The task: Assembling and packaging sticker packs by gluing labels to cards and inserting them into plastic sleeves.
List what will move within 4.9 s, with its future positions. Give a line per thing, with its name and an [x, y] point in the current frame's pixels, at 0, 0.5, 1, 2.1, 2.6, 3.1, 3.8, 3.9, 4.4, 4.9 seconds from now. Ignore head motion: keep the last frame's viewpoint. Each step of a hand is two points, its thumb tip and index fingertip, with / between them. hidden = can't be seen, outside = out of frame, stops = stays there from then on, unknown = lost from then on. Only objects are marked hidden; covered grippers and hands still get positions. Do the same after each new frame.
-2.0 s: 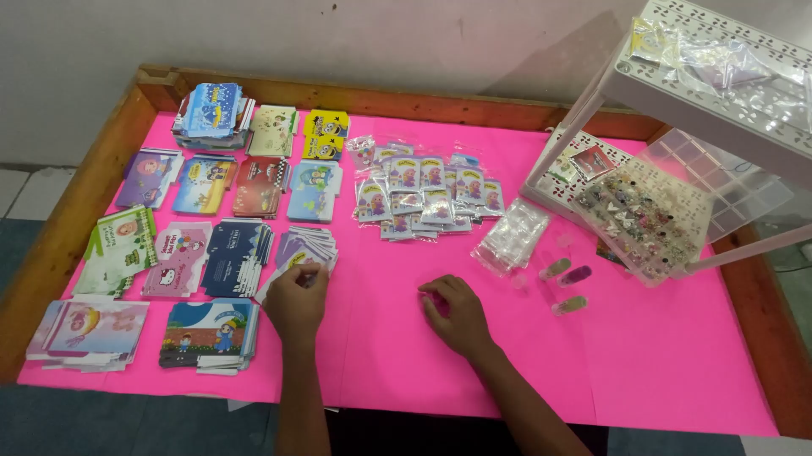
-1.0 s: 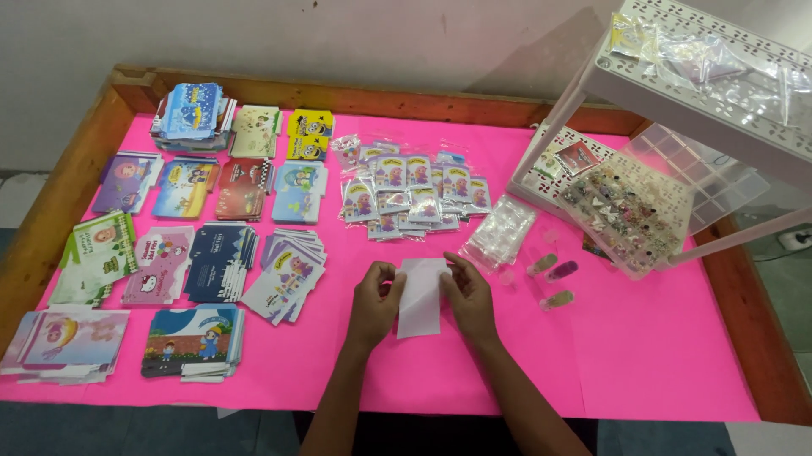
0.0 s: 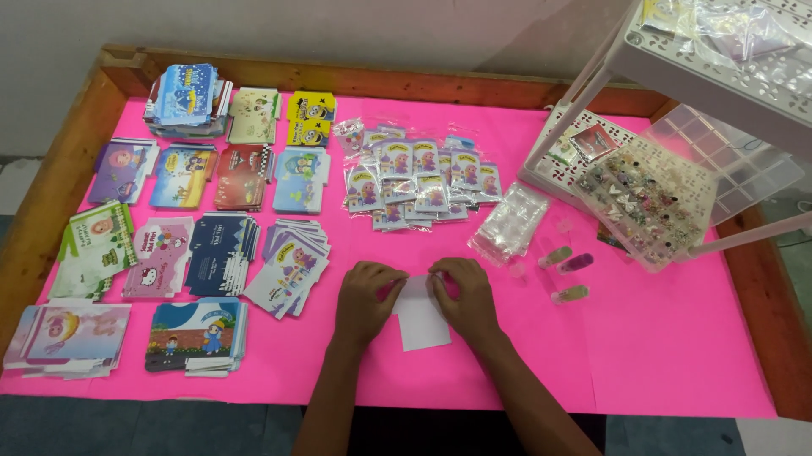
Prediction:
purple and white cartoon card: [421, 313] [416, 320] [426, 327] [431, 267] [427, 269] [428, 268] [427, 269] [426, 270] [427, 270] [416, 265]
left hand: [401, 282]/[406, 276] [402, 283]/[406, 281] [405, 294]/[412, 283] [414, 301]/[415, 295] [415, 299]/[413, 295] [412, 298]/[412, 288] [404, 298]/[410, 286] [400, 298]/[408, 286] [411, 299]/[409, 284] [417, 305]/[419, 302]
right hand: [433, 277]/[429, 270] [426, 287]/[423, 280] [430, 283]/[422, 280] [433, 298]/[429, 294] [436, 303]/[438, 300] [435, 302]/[438, 296] [438, 306]/[437, 295] [438, 306]/[437, 295] [438, 306]/[438, 295] [449, 308]/[437, 287]

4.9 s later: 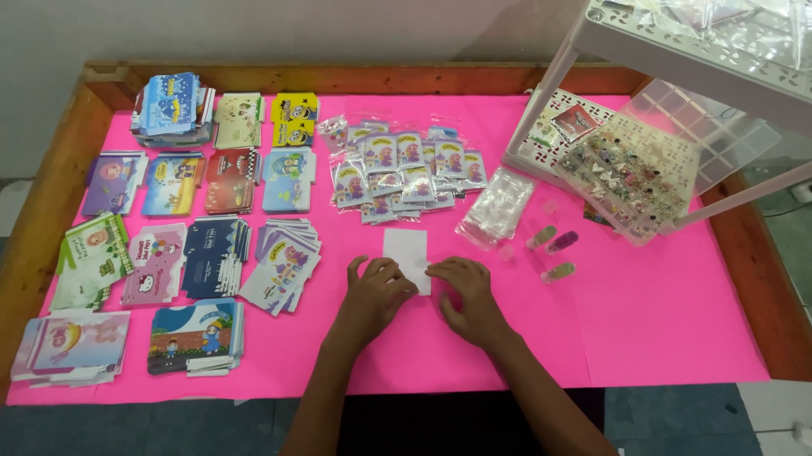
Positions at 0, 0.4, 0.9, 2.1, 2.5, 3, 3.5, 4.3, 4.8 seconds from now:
purple and white cartoon card: [406, 256] [421, 274] [422, 270] stops
left hand: [409, 294]/[411, 291] [393, 292]/[398, 290] [403, 301]/[403, 299] [406, 291]/[405, 287] [417, 293]/[408, 287] [419, 290]/[406, 287] [398, 296]/[400, 264] [396, 290]/[394, 282] [410, 294]/[397, 279]
right hand: [441, 295]/[427, 275] [429, 296]/[426, 292] [426, 301]/[424, 295] [423, 288]/[425, 281] [424, 291]/[426, 280] [426, 292]/[425, 281] [429, 291]/[426, 281] [421, 294]/[427, 282] [442, 273]/[452, 252]

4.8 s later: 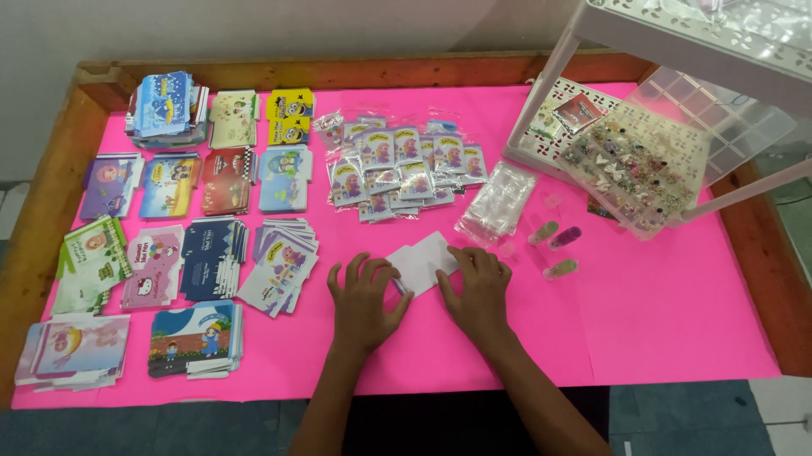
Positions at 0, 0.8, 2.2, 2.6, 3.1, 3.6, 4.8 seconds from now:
purple and white cartoon card: [421, 263] [413, 262] [400, 270] stops
left hand: [408, 294]/[395, 279] [404, 288]/[392, 283] [390, 287]/[391, 283] [393, 287]/[390, 284] [402, 280]/[407, 259] [399, 277]/[404, 254] [393, 281]/[402, 255]
right hand: [440, 272]/[451, 251] [436, 265]/[454, 230] [417, 295]/[407, 284] [414, 294]/[409, 287] [414, 292]/[408, 287] [412, 293]/[408, 278] [422, 282]/[415, 260]

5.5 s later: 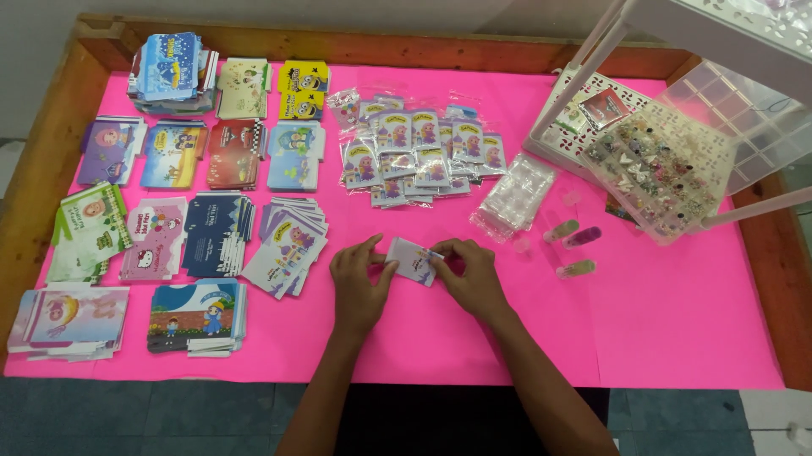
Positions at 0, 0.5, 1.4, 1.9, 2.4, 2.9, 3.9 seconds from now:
purple and white cartoon card: [414, 261] [418, 264] [421, 267] [415, 287] [416, 280] [421, 285] [422, 281]
green glue stick: [576, 269] [576, 269] [576, 269] [576, 269] [577, 269] [481, 295] [426, 311]
left hand: [397, 264]/[381, 237] [410, 273]/[416, 255] [422, 289]/[418, 259] [402, 277]/[406, 257] [400, 270]/[398, 261] [405, 276]/[407, 263] [409, 274]/[402, 273]
right hand: [431, 262]/[433, 252] [433, 267]/[436, 249] [436, 280]/[436, 277] [503, 275]/[504, 267] [568, 276]/[598, 287] [470, 302]/[478, 279] [417, 318]/[420, 301]

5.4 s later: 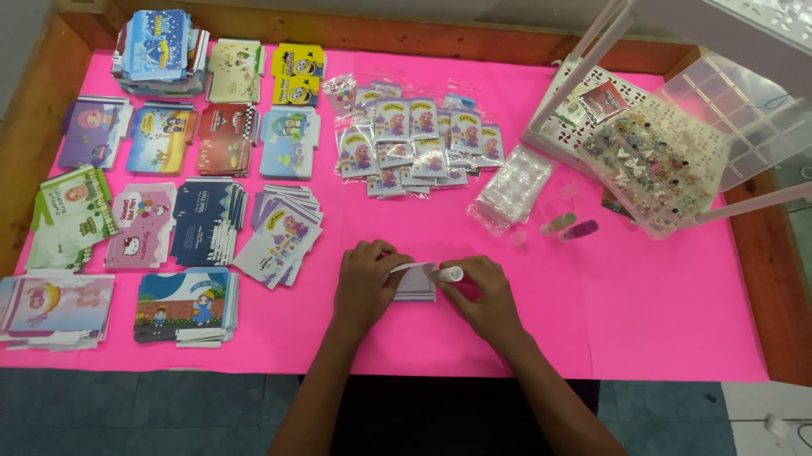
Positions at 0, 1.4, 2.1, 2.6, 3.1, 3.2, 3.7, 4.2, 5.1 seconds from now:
purple and white cartoon card: [414, 281] [416, 281] [415, 281] [412, 278] [417, 251] stops
green glue stick: [448, 274] [574, 264] stops
left hand: [407, 268]/[408, 262] [403, 269]/[407, 263] [405, 268]/[409, 260] [402, 265]/[405, 260] [398, 268]/[405, 238] [404, 263]/[405, 244] [400, 261]/[403, 245] [393, 261]/[403, 250] [411, 263]/[415, 242]
right hand: [439, 283]/[442, 272] [558, 268]/[573, 260] [595, 278]/[652, 261] [429, 291]/[432, 234] [432, 263]/[432, 238] [432, 266]/[429, 240] [432, 268]/[432, 240] [428, 274]/[423, 260] [425, 275]/[422, 256]

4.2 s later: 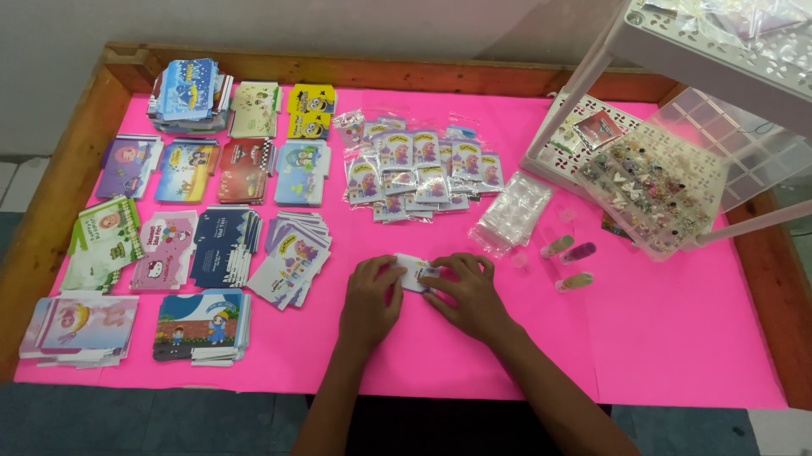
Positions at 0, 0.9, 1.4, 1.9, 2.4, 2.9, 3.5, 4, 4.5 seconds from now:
left hand: [395, 283]/[404, 273] [411, 284]/[415, 265] [410, 288]/[411, 259] [420, 290]/[418, 258] [411, 275]/[416, 258] [404, 284]/[416, 257] [393, 279]/[407, 254] [397, 278]/[378, 239] [399, 285]/[396, 279]
right hand: [428, 295]/[423, 282] [426, 297]/[422, 278] [405, 331]/[415, 277] [405, 335]/[417, 276] [421, 285]/[414, 274] [418, 287]/[415, 265] [430, 290]/[422, 268] [429, 278]/[431, 262] [427, 278]/[433, 266]

